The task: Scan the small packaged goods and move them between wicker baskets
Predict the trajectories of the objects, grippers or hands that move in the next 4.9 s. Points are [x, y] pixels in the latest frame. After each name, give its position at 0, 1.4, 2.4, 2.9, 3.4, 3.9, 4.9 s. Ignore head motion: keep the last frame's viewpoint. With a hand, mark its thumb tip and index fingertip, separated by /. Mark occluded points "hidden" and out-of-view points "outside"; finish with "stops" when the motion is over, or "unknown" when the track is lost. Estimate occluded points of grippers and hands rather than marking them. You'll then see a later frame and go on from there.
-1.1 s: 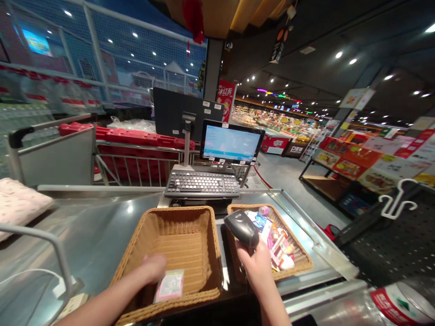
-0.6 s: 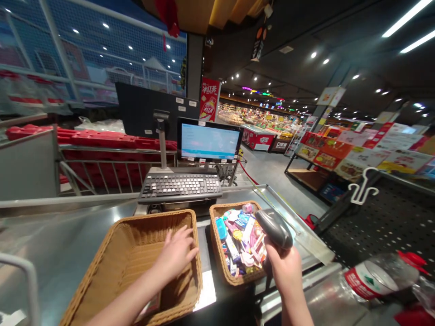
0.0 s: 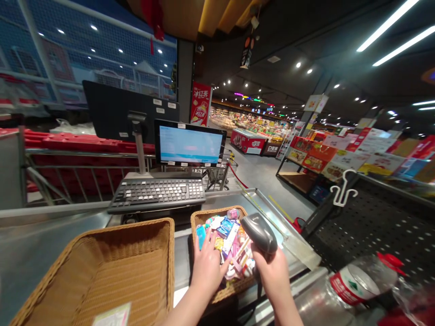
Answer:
black handheld barcode scanner: [259, 234] [243, 224] [178, 222] [147, 238] [144, 239] [146, 239] [170, 242]
orange lollipop: [219, 244] [205, 222] [149, 203] [128, 209] [126, 210] [127, 211] [139, 277]
left hand: [227, 258]/[221, 263] [189, 239]/[190, 245] [128, 226]/[131, 231] [108, 232]/[112, 236] [106, 234]/[109, 238] [108, 234]/[112, 238] [122, 281]/[123, 290]
right hand: [253, 246]/[254, 242] [236, 234]/[239, 239] [174, 237]/[173, 221] [151, 260]/[146, 233] [149, 260]/[144, 232] [151, 261]/[145, 233] [171, 262]/[167, 251]

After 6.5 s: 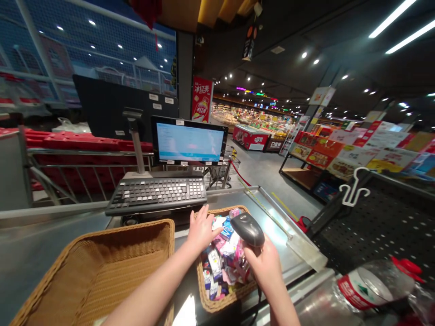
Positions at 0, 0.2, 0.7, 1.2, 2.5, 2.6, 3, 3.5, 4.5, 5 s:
black handheld barcode scanner: [247, 230] [250, 230] [252, 231] [250, 233] [197, 238] [194, 238] [183, 240] [176, 245] [159, 256] [140, 266]
white and pale pink candy pack: [218, 223] [218, 223] [224, 227] [221, 221] [170, 205] [168, 205] [160, 205] [157, 206] [141, 235] [114, 284]
left hand: [221, 228]/[214, 220] [221, 229]/[216, 221] [220, 238]/[221, 228] [211, 228]/[216, 220] [149, 217]/[156, 203] [145, 218]/[153, 203] [136, 218]/[144, 204] [131, 220]/[139, 205] [111, 254]/[123, 239] [87, 306]/[94, 292]
right hand: [247, 245]/[244, 234] [250, 246]/[247, 233] [252, 245]/[249, 232] [249, 248]/[247, 235] [198, 257]/[193, 237] [195, 258]/[190, 238] [185, 263]/[180, 239] [180, 268]/[173, 244] [159, 281]/[158, 256] [139, 294]/[138, 267]

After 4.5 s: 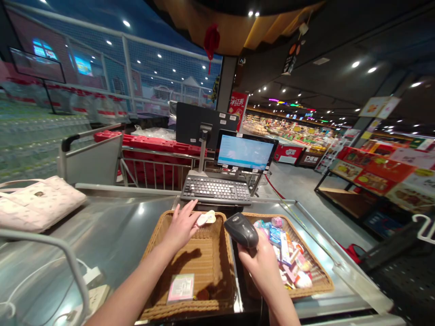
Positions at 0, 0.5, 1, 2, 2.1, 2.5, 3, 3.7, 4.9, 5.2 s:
black handheld barcode scanner: [241, 231] [229, 234] [221, 234] [288, 238] [291, 237] [297, 233] [298, 230] [293, 229] [251, 222] [248, 223]
white and pale pink candy pack: [206, 218] [183, 251] hidden hidden hidden hidden hidden hidden hidden hidden
blue plastic candy case: [252, 235] [252, 235] [252, 235] [252, 235] [252, 235] [252, 233] [258, 243] [259, 218] [225, 200] [224, 200]
left hand: [195, 225]/[201, 216] [176, 258]/[179, 250] [165, 297]/[171, 276] [250, 251]/[245, 223] [254, 252]/[248, 222] [255, 246]/[250, 225] [256, 245]/[256, 236] [248, 217]/[247, 218] [213, 202]/[216, 202] [211, 202]/[213, 203]
right hand: [244, 247]/[239, 230] [232, 252]/[227, 234] [224, 251]/[221, 235] [289, 252]/[285, 241] [292, 251]/[288, 240] [299, 247]/[294, 231] [299, 242]/[294, 228] [296, 243]/[291, 228] [257, 239]/[249, 216] [254, 240]/[245, 216]

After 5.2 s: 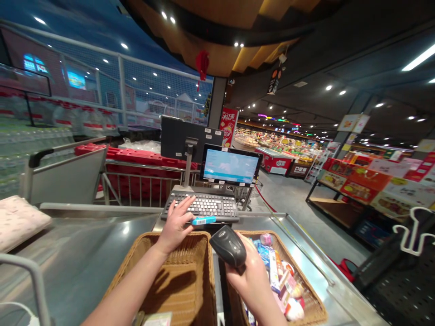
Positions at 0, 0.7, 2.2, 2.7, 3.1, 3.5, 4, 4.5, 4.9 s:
black handheld barcode scanner: [228, 246] [221, 250] [238, 260] [295, 256] [309, 254] [304, 249] [304, 253] [304, 251] [278, 226]
blue plastic candy case: [204, 220] [197, 224] hidden [180, 302] stops
bright pink candy packet: [251, 259] [251, 259] [251, 259] [251, 259] [251, 259] [251, 259] [253, 256] [253, 252] [230, 227]
right hand: [235, 267]/[226, 238] [227, 272]/[219, 242] [243, 281]/[236, 260] [292, 272]/[291, 263] [310, 270]/[307, 257] [305, 264]/[301, 252] [305, 268]/[301, 255] [305, 267]/[301, 255] [277, 240]/[274, 235]

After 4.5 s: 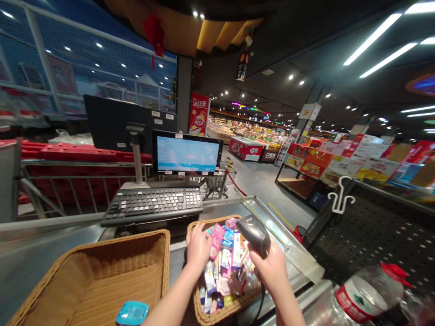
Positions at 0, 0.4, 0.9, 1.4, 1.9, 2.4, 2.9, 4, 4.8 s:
black handheld barcode scanner: [254, 233] [229, 214] [175, 212] [159, 223] [158, 225] [155, 230] [144, 239] [151, 241] [236, 220]
bright pink candy packet: [216, 241] [187, 222] [146, 216] [134, 219] [130, 221] [113, 237] [97, 262] [91, 325] [92, 312]
left hand: [209, 238]/[211, 243] [176, 217]/[179, 222] [130, 213]/[135, 217] [118, 217]/[124, 220] [115, 219]/[120, 224] [98, 235]/[104, 239] [82, 260]/[88, 265] [111, 284]/[111, 275] [196, 238]/[192, 237]
right hand: [253, 248]/[251, 237] [227, 228]/[225, 224] [175, 224]/[173, 212] [162, 236]/[157, 219] [160, 236]/[156, 219] [156, 242]/[150, 228] [147, 251]/[143, 237] [151, 256]/[150, 240] [228, 232]/[232, 228]

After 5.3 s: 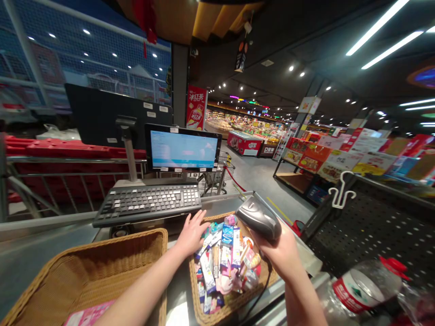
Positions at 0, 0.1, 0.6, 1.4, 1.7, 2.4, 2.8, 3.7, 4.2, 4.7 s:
black handheld barcode scanner: [259, 219] [258, 217] [257, 215] [242, 215] [245, 217] [246, 219] [246, 220] [231, 218] [214, 221] [204, 226]
green candy tube with teal cap: [212, 228] [212, 228] [212, 228] [210, 239] [208, 237] [211, 247] [210, 249] [200, 204] [188, 198] [181, 197]
left hand: [204, 235]/[210, 225] [204, 231]/[211, 229] [208, 231]/[208, 234] [204, 248]/[206, 247] [202, 243]/[198, 238] [200, 247]/[204, 243] [201, 258]/[201, 246] [189, 209]/[191, 201] [175, 204]/[178, 197] [167, 204]/[170, 196]
right hand: [254, 230]/[253, 220] [254, 228]/[253, 219] [253, 226]/[254, 219] [239, 226]/[239, 223] [242, 228]/[242, 225] [243, 231]/[243, 228] [244, 232]/[244, 228] [229, 230]/[227, 222] [215, 235]/[214, 216] [206, 240]/[203, 220]

